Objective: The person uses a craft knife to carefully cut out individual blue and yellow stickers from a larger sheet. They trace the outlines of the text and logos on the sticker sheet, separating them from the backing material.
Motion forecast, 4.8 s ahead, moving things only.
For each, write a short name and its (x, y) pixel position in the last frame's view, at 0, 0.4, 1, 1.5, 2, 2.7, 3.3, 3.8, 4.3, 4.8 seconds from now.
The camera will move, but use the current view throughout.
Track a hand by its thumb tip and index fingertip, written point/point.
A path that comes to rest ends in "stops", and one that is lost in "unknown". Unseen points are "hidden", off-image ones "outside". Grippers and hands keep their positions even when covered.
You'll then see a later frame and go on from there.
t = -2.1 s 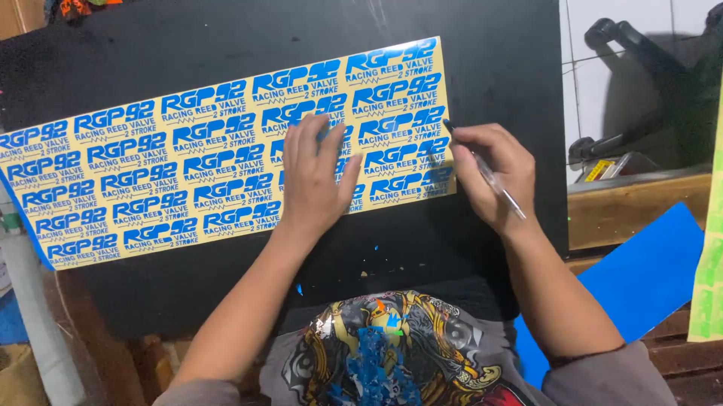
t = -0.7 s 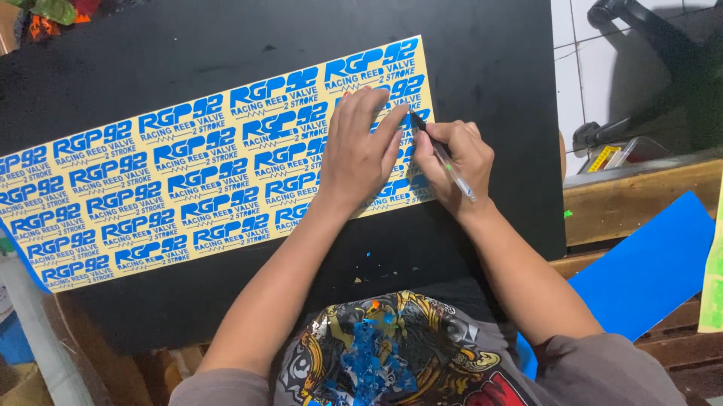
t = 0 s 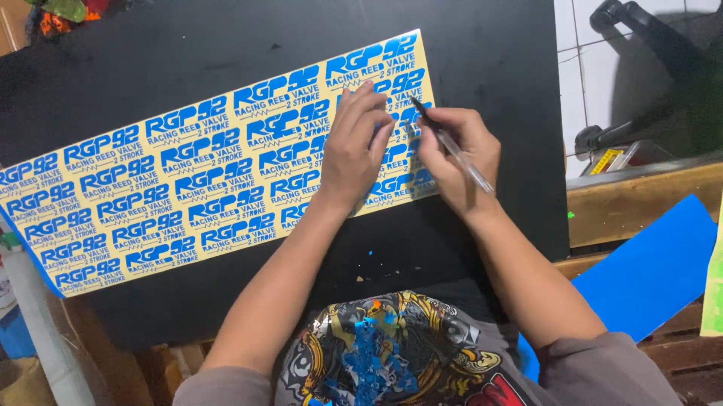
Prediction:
pen-style craft knife: (452, 147) (428, 146) (430, 143) (440, 144) (440, 143) (445, 162) (451, 165) (445, 158) (433, 160) (429, 162)
left hand: (397, 121)/(392, 121) (379, 111)/(380, 102) (385, 116)/(386, 99) (397, 121)/(398, 100) (397, 118)/(400, 94) (408, 129)/(401, 115) (391, 120)/(388, 120) (406, 132)/(410, 114) (382, 122)/(381, 117) (389, 130)/(391, 122)
right hand: (425, 129)/(433, 112) (405, 133)/(414, 126) (403, 132)/(411, 120) (415, 128)/(426, 120) (417, 129)/(424, 116) (420, 142)/(427, 136) (422, 145)/(428, 139) (423, 143)/(428, 137) (411, 148)/(418, 140) (406, 148)/(408, 141)

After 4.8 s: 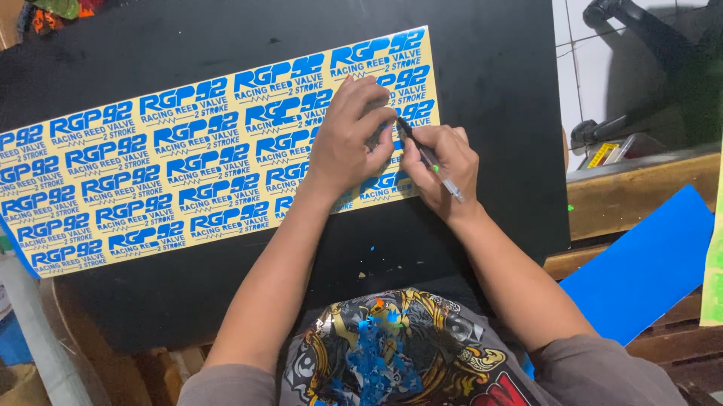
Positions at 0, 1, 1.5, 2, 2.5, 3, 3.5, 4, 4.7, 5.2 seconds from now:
pen-style craft knife: (430, 160) (432, 156) (432, 160) (436, 156) (474, 148) (459, 108) (440, 118) (440, 115) stops
left hand: (393, 126)/(395, 117) (392, 127)/(395, 113) (392, 125)/(392, 113) (393, 125)/(394, 113) (315, 72)/(315, 69) (379, 81)/(373, 63) (403, 75)/(405, 56) (406, 76)/(410, 60) (405, 73)/(410, 61) (398, 71)/(400, 64)
right hand: (408, 144)/(411, 138) (410, 141)/(415, 134) (409, 142)/(413, 138) (412, 142)/(416, 134) (444, 125)/(454, 114) (433, 94)/(443, 80) (424, 99)/(434, 97) stops

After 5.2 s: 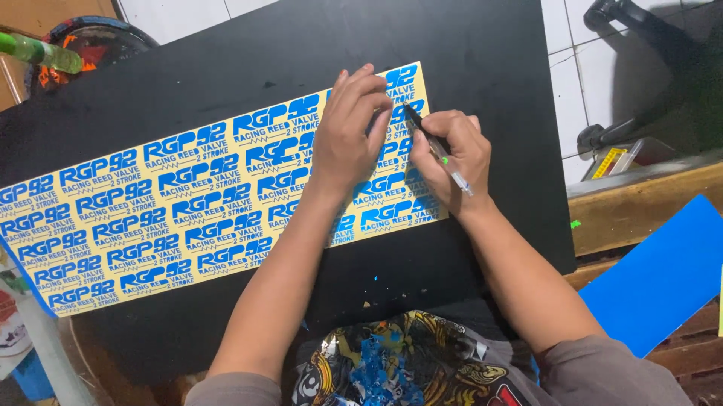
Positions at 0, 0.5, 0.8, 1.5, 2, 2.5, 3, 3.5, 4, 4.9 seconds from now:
pen-style craft knife: (438, 150) (440, 149) (436, 150) (442, 150) (432, 143) (441, 147) (431, 144) (438, 131) (424, 130) (424, 143)
left hand: (391, 109)/(392, 103) (392, 111)/(398, 99) (388, 107)/(388, 101) (387, 109)/(389, 105) (389, 105)/(391, 90) (382, 106)/(386, 104) (387, 108)/(394, 94) (384, 102)/(387, 88) (388, 100)/(386, 79) (374, 105)/(377, 92)
right hand: (417, 135)/(425, 130) (416, 136)/(423, 124) (413, 136)/(421, 130) (415, 139)/(419, 132) (412, 130)/(418, 120) (417, 132)/(421, 125) (410, 130)/(414, 118) (417, 116)/(421, 106) (402, 113)/(407, 105) (401, 130)/(404, 125)

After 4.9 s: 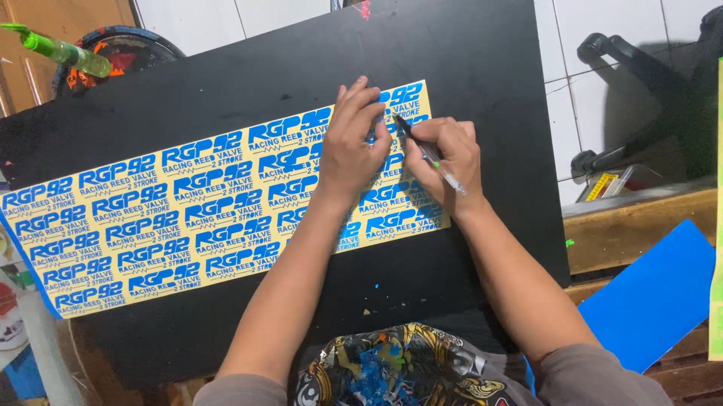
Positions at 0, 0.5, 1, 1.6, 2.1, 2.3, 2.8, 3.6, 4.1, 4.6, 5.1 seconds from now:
pen-style craft knife: (429, 153) (426, 152) (446, 148) (498, 156) (416, 143) (412, 143) (409, 144) (411, 142) (407, 151) stops
left hand: (382, 118)/(385, 106) (383, 122)/(389, 109) (396, 120)/(395, 120) (379, 106)/(377, 108) (364, 121)/(362, 103) (365, 121)/(364, 100) (369, 123)/(373, 97) (369, 121)/(370, 99) (363, 124)/(362, 113) (364, 123)/(366, 112) (356, 120)/(359, 119)
right hand: (408, 141)/(410, 136) (402, 141)/(405, 134) (423, 128)/(430, 121) (474, 136)/(485, 124) (400, 131)/(406, 123) (396, 131)/(403, 124) (393, 132)/(399, 124) (394, 134)/(396, 120) (386, 143)/(392, 135) (383, 142)/(389, 135) (385, 148)/(385, 136)

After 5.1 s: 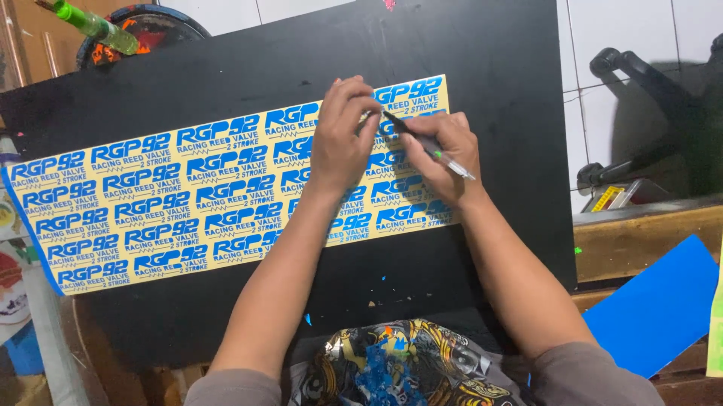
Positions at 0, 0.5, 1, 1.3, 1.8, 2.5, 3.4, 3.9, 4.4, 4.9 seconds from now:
pen-style craft knife: (429, 145) (403, 138) (399, 140) (401, 139) (448, 125) (469, 153) (422, 151) (421, 150) (428, 152) (420, 146)
left hand: (378, 111)/(381, 110) (351, 103)/(354, 102) (359, 114)/(365, 99) (360, 113)/(368, 101) (352, 99)/(351, 98) (411, 126)/(413, 112) (382, 123)/(387, 107) (382, 124)/(390, 104) (369, 117)/(372, 115) (337, 111)/(338, 93)
right hand: (406, 140)/(406, 128) (385, 126)/(388, 121) (380, 129)/(384, 122) (382, 128)/(384, 119) (420, 108)/(425, 101) (451, 139)/(458, 130) (405, 137)/(413, 131) (402, 137)/(410, 130) (405, 142)/(410, 131) (400, 139)/(402, 127)

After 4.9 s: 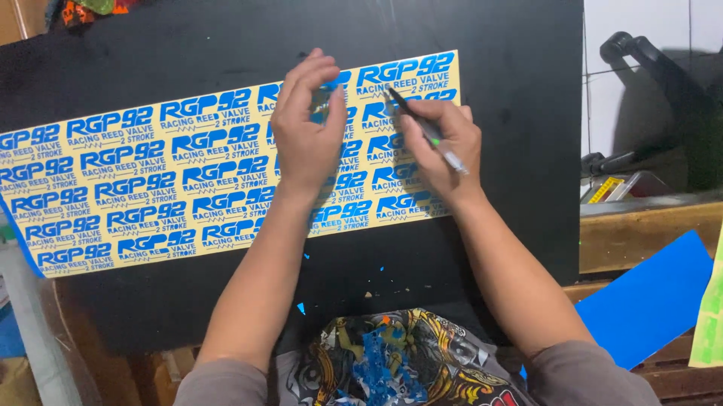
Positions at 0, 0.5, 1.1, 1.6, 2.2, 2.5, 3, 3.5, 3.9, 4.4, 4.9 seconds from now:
pen-style craft knife: (428, 131) (405, 137) (402, 136) (406, 140) (395, 136) (404, 139) (419, 155) (413, 155) (471, 134) (414, 157) (444, 164)
left hand: (338, 89)/(340, 69) (357, 109)/(358, 91) (360, 109)/(359, 87) (358, 109)/(360, 96) (350, 108)/(354, 95) (351, 108)/(354, 99) (365, 120)/(364, 106) (370, 123)/(374, 112) (341, 102)/(344, 99) (370, 128)/(369, 108) (348, 123)/(352, 120)
right hand: (407, 122)/(409, 109) (385, 127)/(388, 120) (382, 125)/(386, 117) (382, 131)/(384, 118) (377, 128)/(381, 116) (381, 132)/(380, 117) (398, 143)/(403, 136) (394, 146)/(397, 135) (444, 116)/(450, 109) (396, 148)/(399, 136) (415, 152)/(423, 135)

